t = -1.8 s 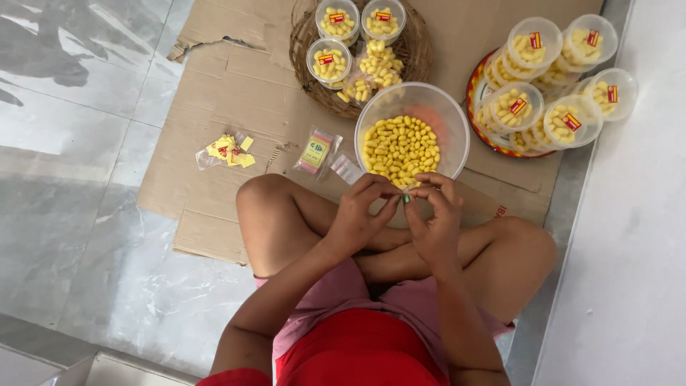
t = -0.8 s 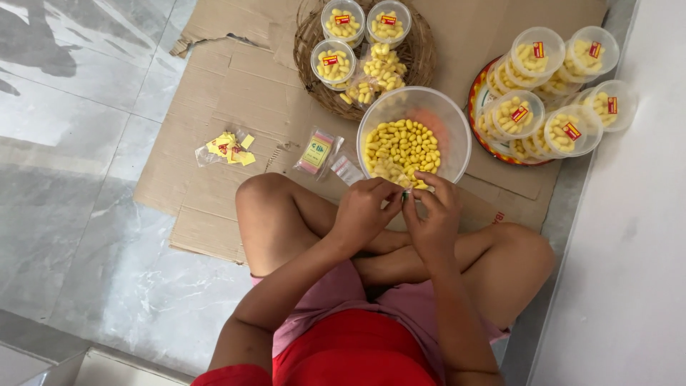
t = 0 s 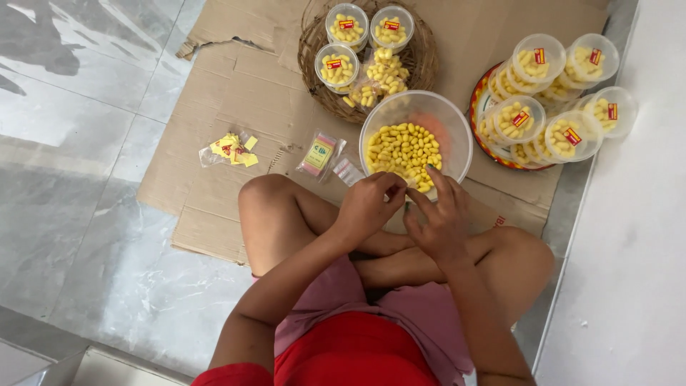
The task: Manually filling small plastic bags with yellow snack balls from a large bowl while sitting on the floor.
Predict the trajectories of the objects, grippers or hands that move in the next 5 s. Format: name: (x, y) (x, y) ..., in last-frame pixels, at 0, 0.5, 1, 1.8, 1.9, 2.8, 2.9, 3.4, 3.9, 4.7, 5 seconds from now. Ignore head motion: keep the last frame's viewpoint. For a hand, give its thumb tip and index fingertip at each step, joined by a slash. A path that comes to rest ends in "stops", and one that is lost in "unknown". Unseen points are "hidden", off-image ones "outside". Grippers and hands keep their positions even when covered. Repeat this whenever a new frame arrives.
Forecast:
small clear plastic bag: (404, 179) (406, 192) (408, 206) (404, 210) (403, 209) (392, 217) (392, 216) (383, 209) (392, 194) (377, 167) (368, 163)
left hand: (402, 191)/(399, 190) (400, 204)/(401, 197) (410, 211)/(416, 185) (403, 223)/(411, 203) (402, 220)/(411, 202) (386, 237)/(387, 229) (392, 236)/(402, 220) (390, 225)/(400, 203) (392, 204)/(400, 188) (377, 178)/(376, 157) (371, 173)/(369, 154)
right hand: (410, 202)/(408, 190) (396, 208)/(401, 199) (399, 213)/(400, 214) (403, 220)/(403, 214) (402, 224)/(405, 215) (390, 232)/(395, 224) (389, 230)/(392, 222) (396, 220)/(395, 215) (405, 203)/(403, 197) (425, 149)/(425, 148) (418, 152)/(413, 150)

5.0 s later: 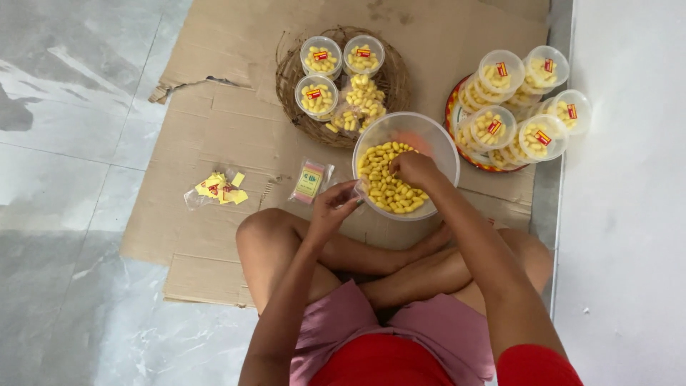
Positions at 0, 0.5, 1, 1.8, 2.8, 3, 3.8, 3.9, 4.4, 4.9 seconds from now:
small clear plastic bag: (358, 191) (357, 190) (358, 193) (382, 197) (394, 201) (394, 205) (399, 199) (401, 199) (395, 195) (393, 195)
first pinch of yellow snack balls: hidden hidden (391, 164) (393, 193) (384, 207) (381, 212) (383, 208) (383, 208) stops
left hand: (362, 201)/(358, 183) (360, 202)/(357, 183) (367, 203)/(361, 184) (383, 207)/(377, 189) (395, 212)/(394, 192) (396, 214)/(398, 197) (397, 215)/(395, 191) (393, 213)/(394, 192) (388, 206)/(388, 183) (390, 208)/(385, 183)
right hand: (399, 174)/(393, 173) (391, 181)/(389, 175) (382, 171)/(391, 164) (403, 199)/(399, 188) (396, 219)/(398, 210) (388, 226)/(386, 214) (401, 204)/(398, 213) (403, 203)/(393, 213) (410, 200)/(406, 203) (408, 217)/(405, 199)

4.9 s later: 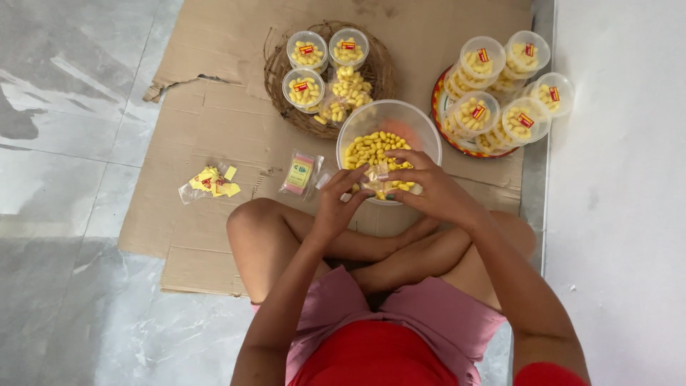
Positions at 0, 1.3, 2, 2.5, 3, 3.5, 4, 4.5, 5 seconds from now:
small clear plastic bag: (375, 178) (338, 175) (338, 174) (337, 174) (337, 176) (337, 179) (342, 176) (352, 179) (357, 183)
first pinch of yellow snack balls: (367, 186) (322, 184) (324, 182) (322, 181) (322, 184) (323, 186) (326, 186) (333, 189) hidden
second pinch of yellow snack balls: hidden hidden hidden hidden (366, 157) (367, 158) (380, 152) (374, 166) (368, 172)
left hand: (373, 192)/(367, 166) (338, 183)/(333, 164) (339, 182)/(334, 164) (338, 181)/(333, 163) (338, 182)/(333, 165) (338, 186)/(333, 168) (343, 186)/(339, 167) (350, 186)/(347, 169) (355, 190)/(355, 175)
right hand: (389, 198)/(386, 181) (375, 156)/(371, 155) (372, 160)/(369, 155) (371, 160)/(370, 156) (371, 161)/(367, 156) (371, 161)/(369, 154) (390, 154)/(387, 138) (385, 171)/(383, 157) (379, 172)/(374, 159)

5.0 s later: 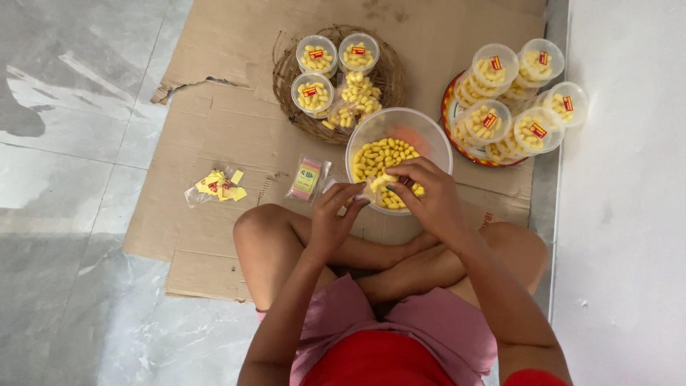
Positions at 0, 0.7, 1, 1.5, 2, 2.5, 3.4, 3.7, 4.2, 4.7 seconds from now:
small clear plastic bag: (369, 192) (373, 191) (372, 189) (373, 192) (373, 203) (378, 203) (385, 211) (384, 212) (393, 195) (389, 195)
first pinch of yellow snack balls: hidden hidden hidden hidden (367, 214) (371, 217) (379, 221) (376, 223) hidden hidden
second pinch of yellow snack balls: (381, 182) (380, 187) (378, 184) (379, 190) (377, 204) (379, 207) (382, 212) (383, 213) (395, 196) (392, 195)
left hand: (366, 199)/(366, 185) (368, 200)/(365, 182) (370, 200)/(365, 182) (374, 208)/(366, 179) (370, 195)/(373, 190) (378, 192)/(382, 187) (383, 198)/(387, 190) (383, 198)/(389, 193) (385, 206)/(377, 173) (382, 201)/(378, 180)
right hand: (392, 183)/(388, 170) (390, 188)/(384, 177) (386, 189)/(383, 177) (389, 194)/(386, 182) (391, 204)/(382, 200) (389, 207)/(383, 197) (392, 214)/(393, 203) (392, 219)/(391, 208) (403, 206)/(408, 200) (406, 202)/(405, 202)

